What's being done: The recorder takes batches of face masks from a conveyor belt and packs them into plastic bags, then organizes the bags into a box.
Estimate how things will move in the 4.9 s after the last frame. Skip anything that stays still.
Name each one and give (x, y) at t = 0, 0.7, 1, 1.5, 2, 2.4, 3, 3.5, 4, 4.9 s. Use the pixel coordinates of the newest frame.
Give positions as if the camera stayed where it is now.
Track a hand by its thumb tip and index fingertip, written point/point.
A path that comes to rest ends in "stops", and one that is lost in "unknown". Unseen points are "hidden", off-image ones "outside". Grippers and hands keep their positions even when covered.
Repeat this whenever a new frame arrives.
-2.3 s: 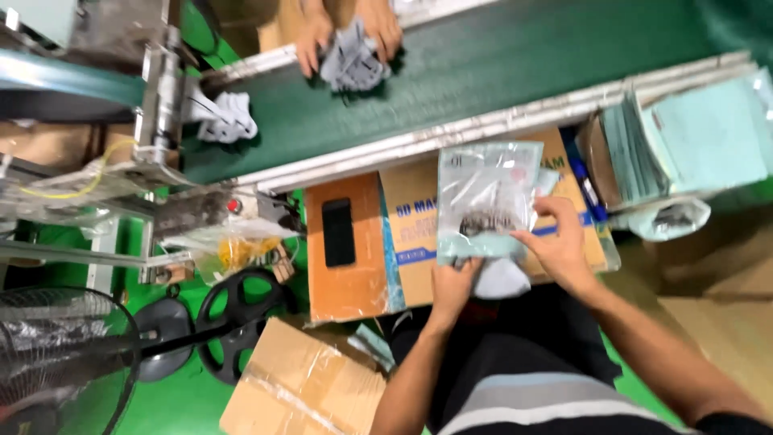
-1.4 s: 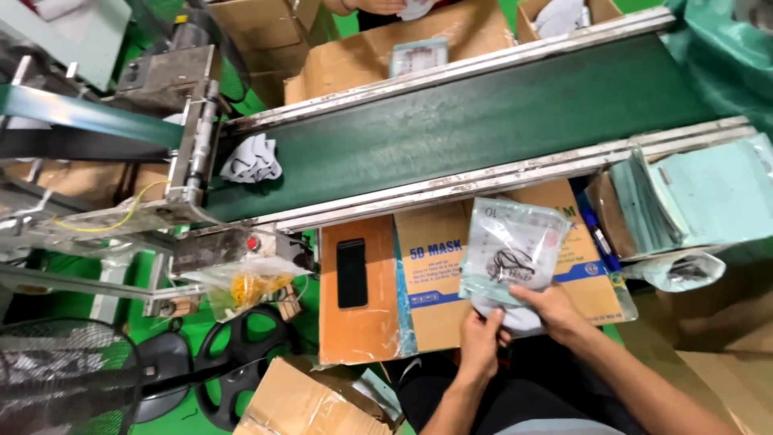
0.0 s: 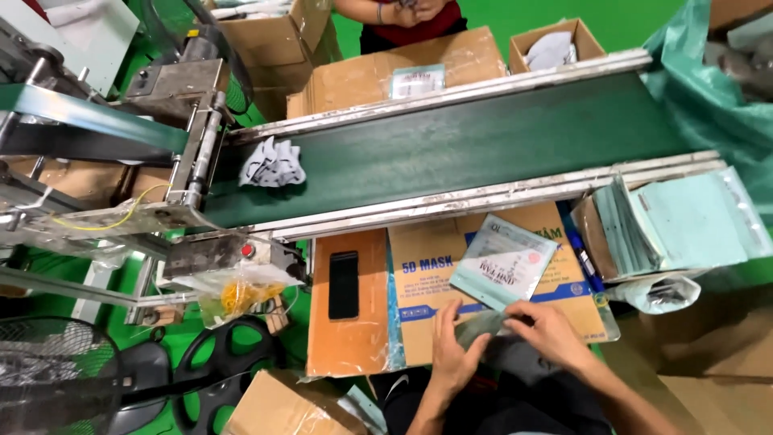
printed plastic mask bag: (505, 342) (502, 356) (501, 353) (499, 353) (502, 341) (529, 207) hidden hidden hidden hidden
stack of grey face masks: (522, 359) (508, 365) (507, 362) (502, 360) (508, 350) (523, 221) hidden hidden hidden hidden
stack of grey face masks: (273, 164) (273, 164) (273, 164) (273, 164) (273, 164) (273, 164) (273, 164) (323, 149) (486, 278) (438, 321)
left hand: (484, 334)/(465, 304) (475, 342)/(478, 332) (473, 341)/(477, 332) (469, 338)/(474, 327) (452, 333)/(454, 324) (420, 287)/(414, 273) (393, 213)/(370, 187) (342, 159)/(339, 146) (463, 282)/(460, 253) (433, 325)/(419, 305)
right hand: (508, 324)/(506, 314) (499, 332)/(497, 328) (496, 334)/(491, 327) (499, 331)/(488, 321) (503, 317)/(496, 312) (596, 224)/(582, 224) (473, 191)/(490, 170) (477, 192)/(485, 176) (469, 278)/(466, 253) (464, 342)/(473, 286)

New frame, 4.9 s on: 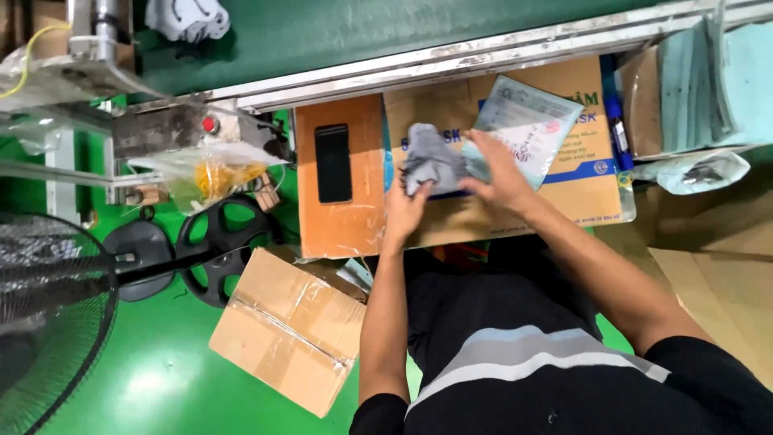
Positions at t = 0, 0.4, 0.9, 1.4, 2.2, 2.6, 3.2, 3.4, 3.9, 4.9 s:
printed plastic mask bag: (525, 130) (518, 134) (511, 129) (534, 174) (521, 226) (543, 199) (533, 244) (515, 263) (584, 281) (522, 270)
stack of grey face masks: (431, 161) (434, 167) (472, 186) (500, 239) (499, 264) (505, 248) (521, 223) (499, 239) (573, 277) (517, 268)
left hand: (429, 180)/(413, 160) (422, 182)/(423, 172) (459, 197)/(455, 175) (496, 229)/(492, 218) (485, 260)/(473, 246) (494, 266)/(491, 258) (480, 251)/(479, 237) (475, 263)/(471, 252) (476, 288)/(465, 278) (501, 280)/(479, 251)
right hand: (462, 195)/(475, 132) (508, 188)/(505, 171) (499, 180)/(501, 174) (519, 213)/(521, 210) (535, 263)/(514, 232) (524, 239)/(516, 218) (504, 281)/(493, 265) (547, 293)/(549, 285) (596, 244)/(592, 233) (523, 236)/(516, 227)

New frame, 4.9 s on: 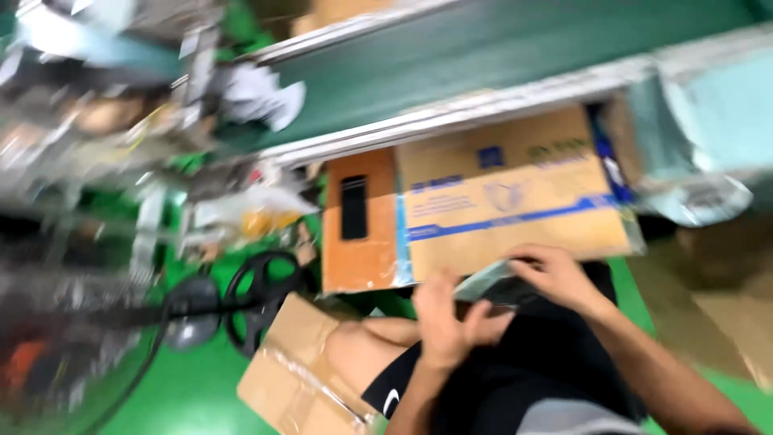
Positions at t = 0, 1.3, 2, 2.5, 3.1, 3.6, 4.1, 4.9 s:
printed plastic mask bag: (498, 290) (513, 289) (516, 293) (521, 290) hidden hidden hidden hidden
stack of grey face masks: (510, 296) (515, 297) (521, 300) (527, 300) hidden hidden hidden hidden
bundle of empty teal plastic bags: (731, 115) (731, 115) (731, 115) (731, 115) (731, 115) hidden hidden (472, 212)
left hand: (486, 303)/(462, 277) (492, 289)/(500, 275) (475, 287)/(479, 276) (471, 282)/(466, 277) (553, 387)/(561, 365) (576, 377)/(586, 341) (561, 261)/(577, 221) (449, 231)/(457, 216)
right hand: (514, 267)/(508, 260) (519, 285)/(515, 276) (531, 274)/(517, 263) (535, 266)/(526, 255) (721, 90)/(742, 60) unknown

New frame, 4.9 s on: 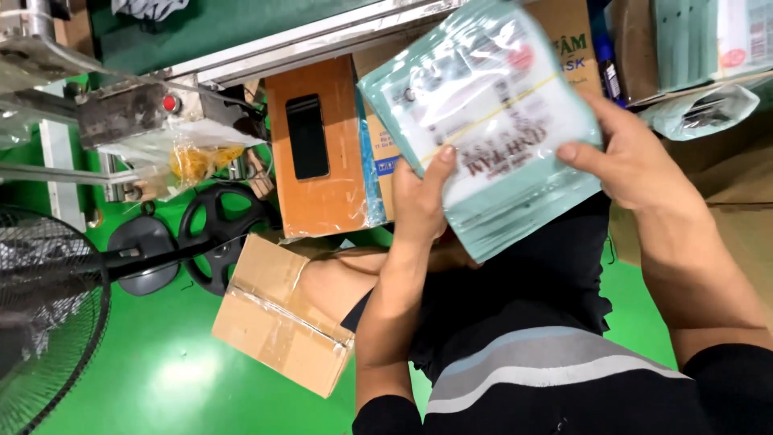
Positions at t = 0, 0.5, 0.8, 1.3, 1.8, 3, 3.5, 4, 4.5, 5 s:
bundle of empty teal plastic bags: (483, 127) (492, 136) (497, 148) (500, 188) (493, 170) (528, 87) stops
yellow rubber band: (489, 118) (490, 130) (496, 137) hidden hidden hidden hidden hidden hidden hidden
stack of grey face masks: (147, 7) (147, 7) (147, 7) (147, 7) (147, 7) outside (400, 99) (399, 162) (387, 180) (489, 184)
printed plastic mask bag: (481, 118) (486, 123) (493, 137) (487, 180) (497, 182) (532, 77) (532, 77) (532, 77) (532, 77) (527, 92)
left hand: (448, 152)/(455, 131) (438, 142)/(440, 116) (460, 155)/(442, 129) (431, 189)/(428, 179) (267, 208)/(266, 211) outside (386, 128)/(407, 95) (406, 187)/(366, 146) (379, 191)/(375, 183) (466, 192)/(459, 173)
right hand: (567, 147)/(575, 78) (567, 168)/(546, 95) (562, 142)/(538, 104) (519, 191)/(510, 160) (539, 173)/(533, 153) (481, 165)/(475, 129) (457, 176)/(474, 111) (417, 189)/(416, 118) (509, 138)/(507, 120) (539, 149)/(530, 137)

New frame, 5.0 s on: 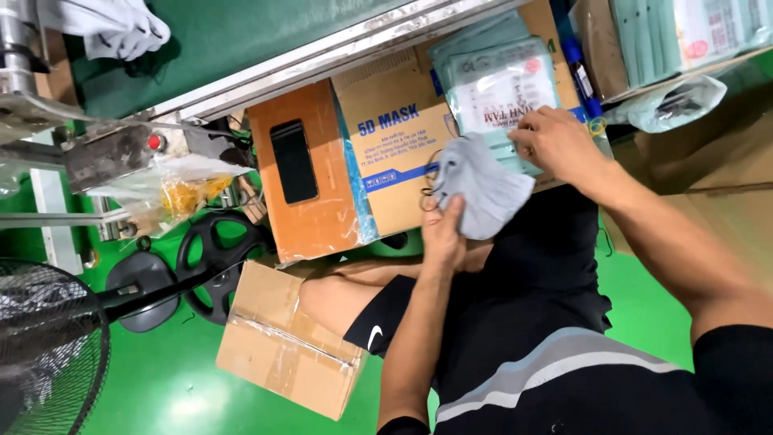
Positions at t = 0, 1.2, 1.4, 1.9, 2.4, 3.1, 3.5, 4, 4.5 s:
stack of grey face masks: (479, 187) (479, 203) (482, 165) (469, 206) (482, 251) hidden hidden hidden (489, 238)
printed plastic mask bag: (507, 99) (521, 103) (496, 144) (455, 208) (475, 245) (471, 236) (476, 233) (483, 225) (486, 221)
left hand: (459, 199)/(450, 181) (456, 220)/(459, 204) (466, 208)/(472, 204) (430, 234)/(431, 227) (461, 256)/(448, 234) (458, 252)/(452, 241) (460, 248)/(456, 243) (457, 242)/(457, 234) (429, 244)/(428, 233)
right hand: (524, 151)/(515, 141) (492, 182)/(487, 158) (493, 198)/(489, 174) (497, 327)/(480, 307) (491, 249)/(480, 232) (483, 237)/(479, 231) (477, 236)/(474, 230) (486, 235)/(478, 220) (503, 200)/(499, 196)

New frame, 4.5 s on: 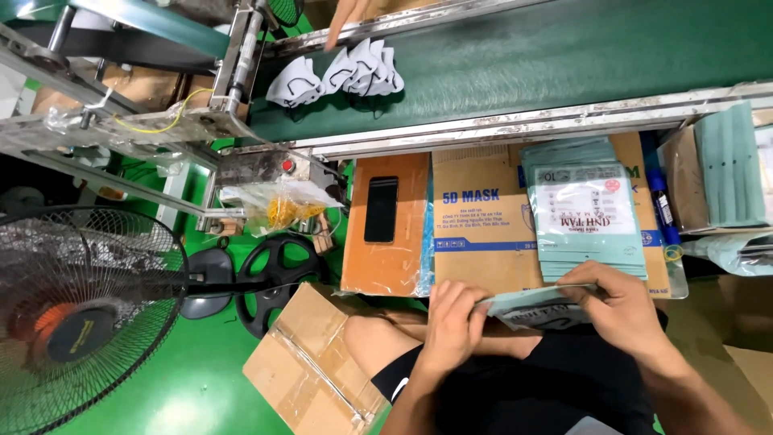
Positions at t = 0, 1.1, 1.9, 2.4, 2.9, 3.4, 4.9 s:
stack of grey face masks: hidden (310, 70) (310, 70) (310, 70) (355, 65) (485, 167) (444, 240)
left hand: (486, 305)/(489, 294) (451, 186)/(446, 176) (445, 187)/(443, 186) (444, 171)/(438, 163) (372, 87)/(359, 53) (469, 184)/(487, 169) (437, 249)/(432, 242)
right hand: (563, 293)/(560, 288) (570, 82)/(602, 59) (582, 85)/(596, 77) (584, 88)/(593, 80) (581, 83)/(590, 75) (518, 190)/(521, 135) (594, 272)/(587, 252)

